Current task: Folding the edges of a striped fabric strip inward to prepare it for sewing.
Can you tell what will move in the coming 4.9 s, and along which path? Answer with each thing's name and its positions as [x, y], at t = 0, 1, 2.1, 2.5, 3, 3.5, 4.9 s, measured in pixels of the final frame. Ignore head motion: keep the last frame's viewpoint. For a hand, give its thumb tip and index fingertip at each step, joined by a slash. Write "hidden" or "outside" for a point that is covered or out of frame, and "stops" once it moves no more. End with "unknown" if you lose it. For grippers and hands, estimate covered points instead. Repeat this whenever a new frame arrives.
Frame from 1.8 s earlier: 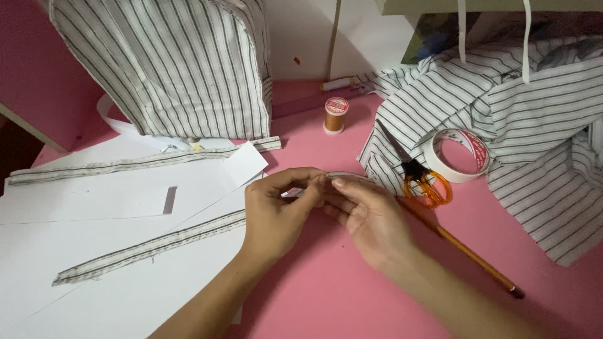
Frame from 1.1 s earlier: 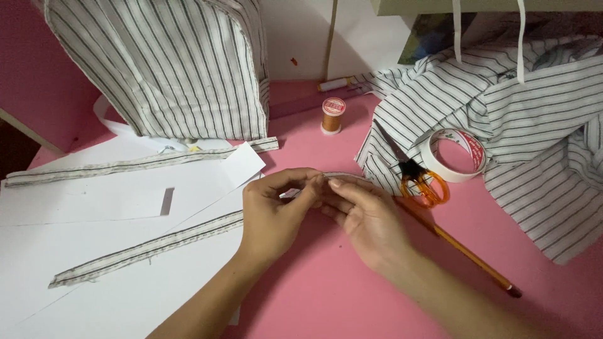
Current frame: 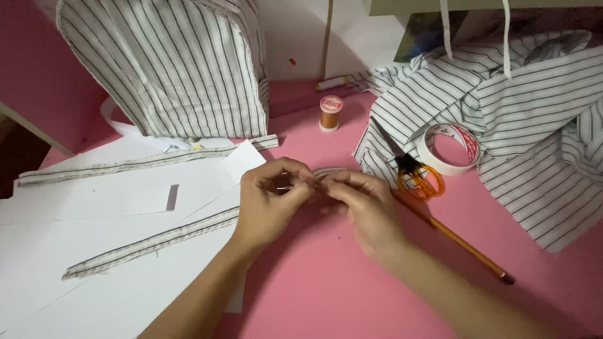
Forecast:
right hand: [323, 185]/[318, 185] [329, 180]/[327, 184] [325, 177]/[324, 175] stops

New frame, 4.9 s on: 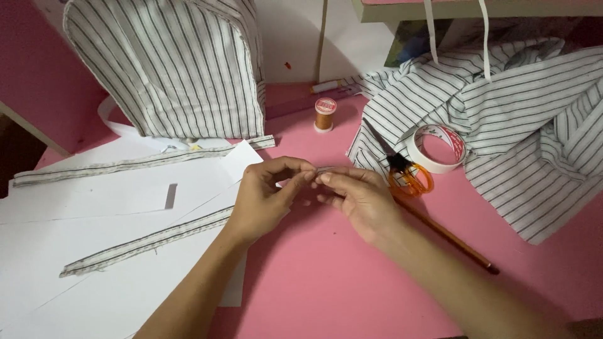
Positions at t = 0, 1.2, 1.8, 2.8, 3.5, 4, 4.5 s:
left hand: [312, 174]/[317, 169] [315, 172]/[317, 169] [310, 170]/[312, 164] [283, 152]/[284, 145] [321, 183]/[323, 180] [314, 180]/[318, 178] [316, 188]/[319, 189]
right hand: [322, 176]/[319, 174] [318, 175]/[316, 174] [325, 174]/[318, 173] [310, 187]/[306, 187] [306, 190]/[304, 189] [309, 192]/[307, 195] [305, 193]/[306, 196]

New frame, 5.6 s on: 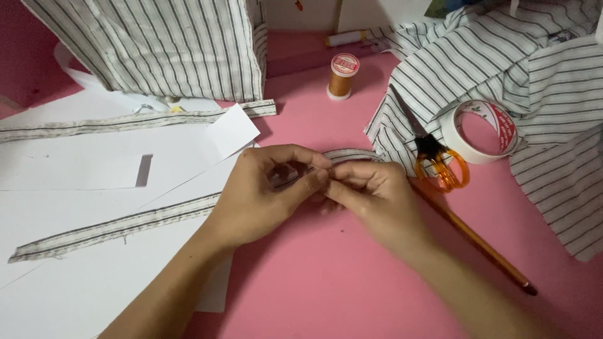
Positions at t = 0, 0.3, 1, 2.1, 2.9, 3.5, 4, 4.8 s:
left hand: [326, 180]/[332, 172] [323, 176]/[330, 175] [313, 157]/[317, 152] [314, 161]/[319, 157] [313, 162]/[317, 162] [316, 158]/[319, 160] [306, 163]/[310, 162] [316, 186]/[311, 175]
right hand: [319, 185]/[314, 189] [320, 185]/[316, 192] [326, 168]/[320, 167] [328, 175]/[320, 165] [331, 175]/[321, 162] [330, 175]/[320, 160] [325, 174]/[322, 162] [336, 155]/[335, 147]

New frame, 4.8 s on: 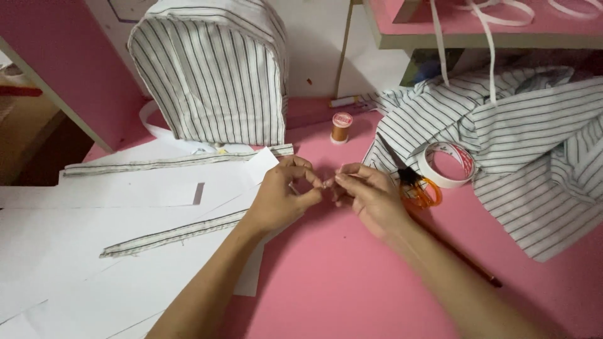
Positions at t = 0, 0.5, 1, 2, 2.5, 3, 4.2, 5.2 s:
long striped fabric strip: [230, 220] [217, 229] [210, 241] [211, 252] [208, 256] [209, 255] [281, 225] [284, 221]
left hand: [324, 197]/[321, 190] [308, 191]/[312, 183] [308, 171]/[312, 167] [306, 170]/[309, 170] [307, 172]/[309, 164] [309, 171]/[311, 165] [317, 174]/[318, 164] [319, 169]/[319, 161]
right hand: [337, 176]/[337, 172] [336, 172]/[333, 165] [327, 172]/[327, 155] [322, 179]/[316, 176] [323, 179]/[314, 174] [322, 180]/[315, 175] [329, 170]/[323, 174] [323, 167]/[323, 162]

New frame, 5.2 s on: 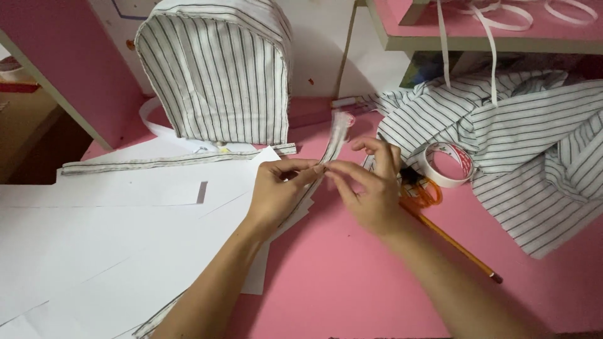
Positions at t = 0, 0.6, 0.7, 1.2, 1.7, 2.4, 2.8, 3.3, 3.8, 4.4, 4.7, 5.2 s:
long striped fabric strip: [288, 220] [287, 236] [287, 235] [287, 232] [288, 231] [291, 233] [291, 234] [293, 234] [299, 231] [351, 174] [342, 164] [243, 235]
left hand: [325, 169]/[325, 161] [325, 166]/[323, 166] [323, 165]/[323, 165] [317, 163]/[317, 166] [322, 167]/[319, 166] [317, 162]/[318, 162] [317, 163]/[318, 164] [321, 165]/[323, 165] [323, 166]/[325, 164] [329, 178]/[337, 176] [317, 169]/[327, 168] [317, 164]/[321, 160]
right hand: [329, 167]/[330, 162] [339, 170]/[336, 170] [349, 162]/[346, 158] [342, 163]/[330, 153] [335, 169]/[331, 165] [334, 169]/[326, 166] [334, 170]/[327, 168] [336, 169]/[329, 166] [339, 170]/[330, 168] [344, 164]/[337, 165] [342, 161]/[335, 157] [329, 176]/[326, 174]

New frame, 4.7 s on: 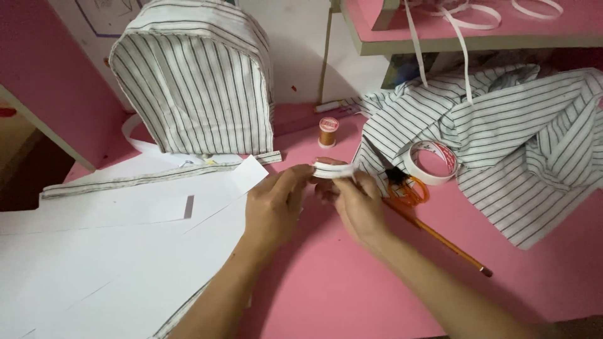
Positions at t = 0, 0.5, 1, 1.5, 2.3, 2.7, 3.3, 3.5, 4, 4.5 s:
long striped fabric strip: [326, 170] [232, 248] [274, 238] [283, 249] [287, 247] [293, 252] [290, 250] [288, 248] [283, 256] [283, 256]
left hand: [301, 177]/[311, 175] [301, 172]/[305, 168] [305, 171]/[308, 171] [314, 183]/[318, 186] [316, 177]/[322, 178] [321, 182]/[326, 185] [317, 178]/[320, 178] [311, 173]/[314, 172] [318, 175]/[322, 170] [316, 178]/[318, 180]
right hand: [325, 167]/[319, 163] [314, 183]/[312, 181] [327, 153]/[318, 154] [337, 164]/[336, 169] [328, 172]/[322, 167] [339, 162]/[334, 160] [333, 168]/[328, 154] [333, 168]/[327, 156] [324, 176]/[325, 155] [324, 179]/[316, 172]

